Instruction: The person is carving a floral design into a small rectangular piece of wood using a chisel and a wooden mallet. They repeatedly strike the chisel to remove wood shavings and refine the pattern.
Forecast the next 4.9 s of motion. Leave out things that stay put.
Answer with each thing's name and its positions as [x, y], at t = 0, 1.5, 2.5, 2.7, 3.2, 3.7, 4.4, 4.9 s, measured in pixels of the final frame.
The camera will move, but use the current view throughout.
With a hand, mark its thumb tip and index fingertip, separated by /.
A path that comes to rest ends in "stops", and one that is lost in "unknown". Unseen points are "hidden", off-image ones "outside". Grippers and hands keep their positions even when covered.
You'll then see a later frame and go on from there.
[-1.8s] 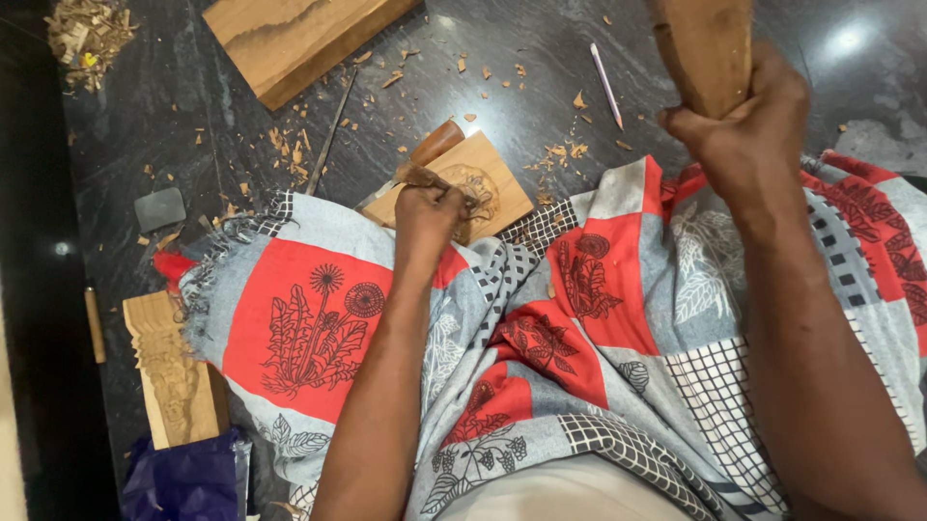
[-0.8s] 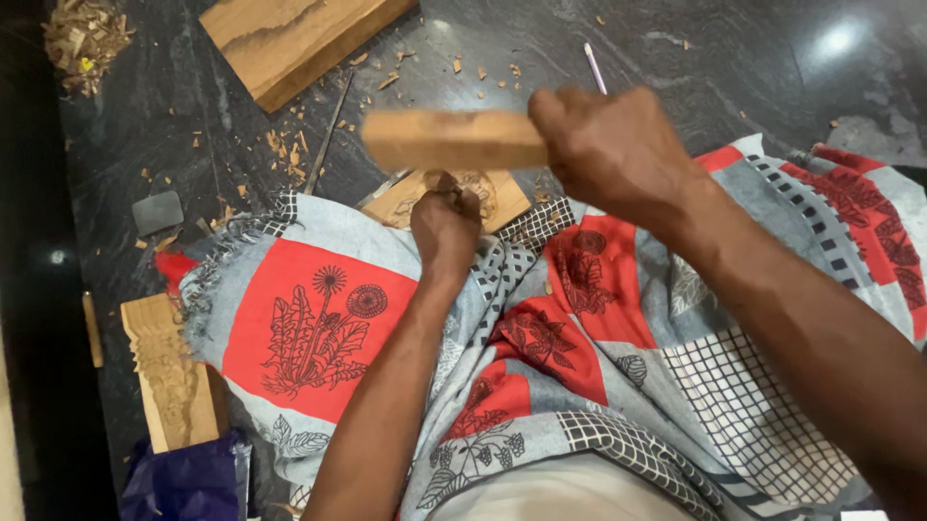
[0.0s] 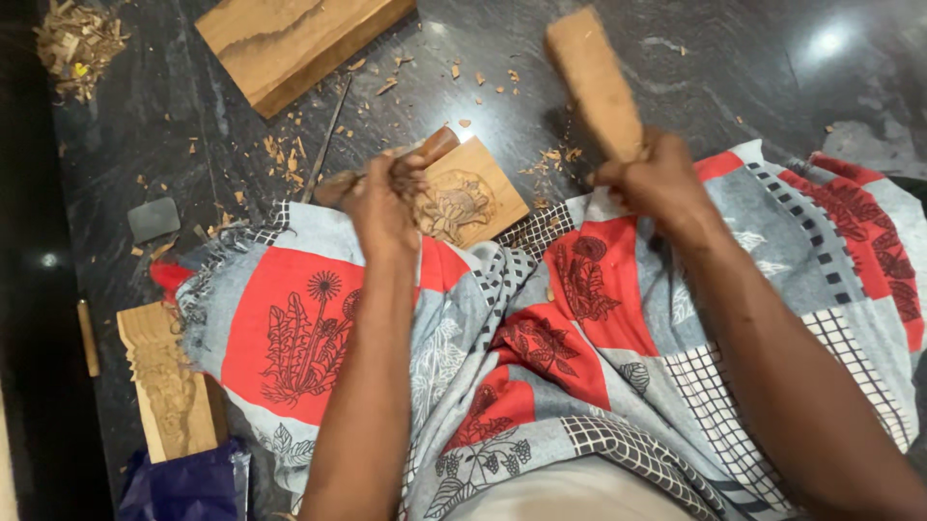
wooden mallet: [601, 94] [529, 140] [533, 146] stops
small chisel with dark worn handle: [355, 181] [341, 90] [375, 126] [372, 124] [368, 135] stops
large chisel with reddish-brown handle: [416, 159] [416, 159] [416, 159] [416, 159] [416, 159] [416, 159] [402, 161] [351, 70]
left hand: [388, 149]/[403, 151] [374, 92]/[386, 92] [372, 140]/[374, 133] [362, 133]/[365, 130] [411, 152]/[415, 138] [398, 144]/[400, 132] [434, 171]/[427, 152] [331, 5]/[364, 21]
right hand: [597, 176]/[608, 152] [537, 206]/[569, 179] [538, 214]/[573, 184] [537, 213]/[572, 184] [537, 212]/[570, 185] [540, 214]/[572, 185] [541, 213]/[571, 185] [535, 216]/[571, 175]

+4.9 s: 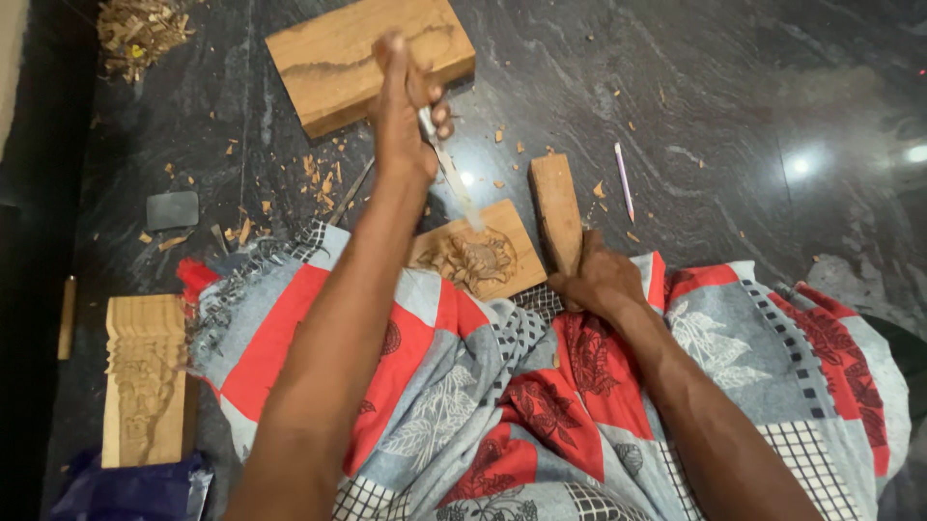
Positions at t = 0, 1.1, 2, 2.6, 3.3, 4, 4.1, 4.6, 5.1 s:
wooden mallet: [558, 217] [686, 175] [672, 177] [729, 131] [731, 109] [734, 117] [718, 122] [682, 119] [780, 115]
large chisel with reddish-brown handle: [430, 127] [543, 145] [546, 161] [572, 141] [585, 138] [588, 147] [594, 145] [592, 145] [531, 139]
left hand: [409, 55]/[429, 71] [592, 73]/[583, 85] [601, 96]/[593, 104] [614, 128]/[612, 101] [616, 136]/[610, 115] [623, 144]/[617, 115] [624, 145]/[621, 114] [623, 148]/[620, 116] [596, 96]/[570, 79]
right hand: [553, 281]/[589, 246] [659, 241]/[659, 222] [653, 243]/[654, 220] [686, 196]/[724, 164] [682, 160]/[716, 104] [691, 160]/[724, 115] [695, 157]/[727, 117] [682, 177]/[713, 122] [718, 177]/[763, 139]

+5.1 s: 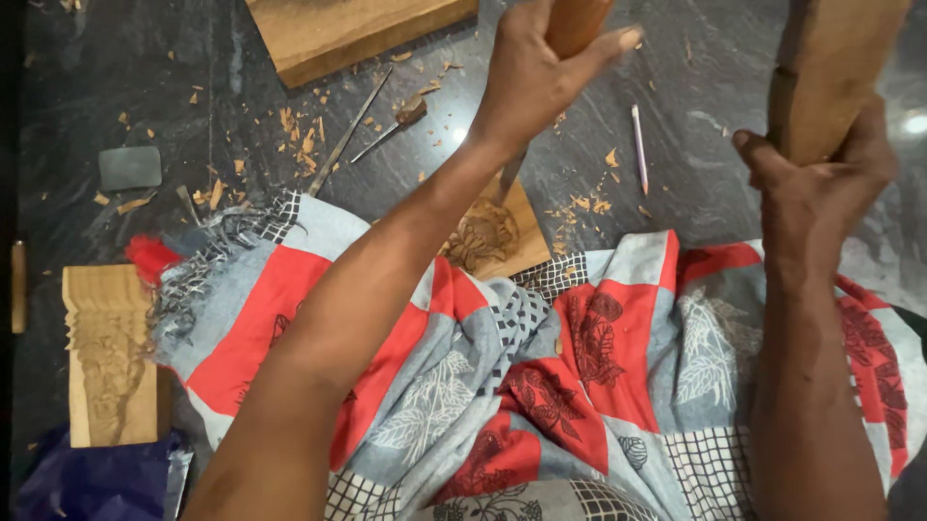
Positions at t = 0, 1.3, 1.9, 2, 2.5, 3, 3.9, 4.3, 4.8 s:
wooden mallet: [833, 75] [780, 84] [735, 81] [775, 78] [722, 81] [711, 78] [675, 114] [831, 89] [816, 84]
large chisel with reddish-brown handle: [545, 90] [608, 108] [613, 106] [615, 104] [611, 113] [597, 121] [550, 149] [487, 79] [503, 86]
left hand: [626, 39]/[596, 16] [639, 106]/[643, 69] [642, 105]/[645, 65] [642, 105]/[644, 68] [642, 116]/[638, 84] [635, 120]/[633, 78] [589, 151]/[591, 99] outside/[519, 15] [556, 3]/[534, 30]
right hand: [750, 145]/[808, 103] [725, 149]/[778, 94] [699, 141]/[743, 85] [706, 136]/[756, 92] [719, 146]/[766, 82] [725, 144]/[772, 81] [711, 153]/[770, 87] [724, 171]/[781, 147] [720, 164]/[773, 141]

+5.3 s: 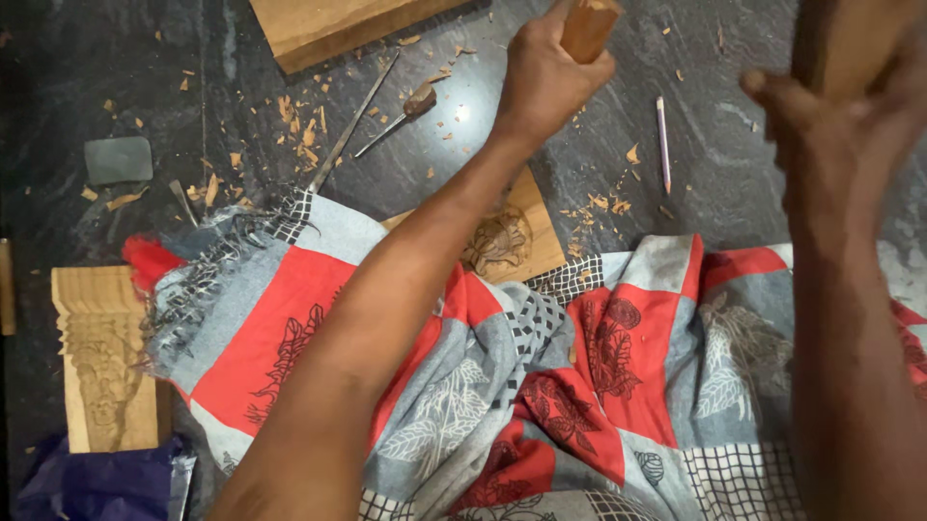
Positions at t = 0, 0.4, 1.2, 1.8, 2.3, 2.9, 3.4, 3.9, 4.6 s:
wooden mallet: [852, 51] [759, 36] [860, 97] [854, 100] [754, 81] [738, 45] [685, 14] [805, 42] [839, 40]
large chisel with reddish-brown handle: [568, 65] [577, 64] [489, 83] [540, 91] [609, 100] [582, 71] [538, 80] [455, 68] [489, 90]
left hand: [605, 49]/[592, 14] [615, 53]/[603, 12] outside/[502, 10] [604, 31]/[584, 48] [647, 97]/[646, 52] [620, 70]/[608, 50] [581, 54]/[569, 42] outside outside/[512, 19]
right hand: [744, 100]/[820, 43] [721, 67]/[763, 26] [747, 165]/[810, 143] [742, 158]/[808, 136] [739, 126]/[817, 64] [716, 94]/[764, 27] [678, 65]/[719, 11] [717, 101]/[796, 17] [744, 101]/[819, 35]

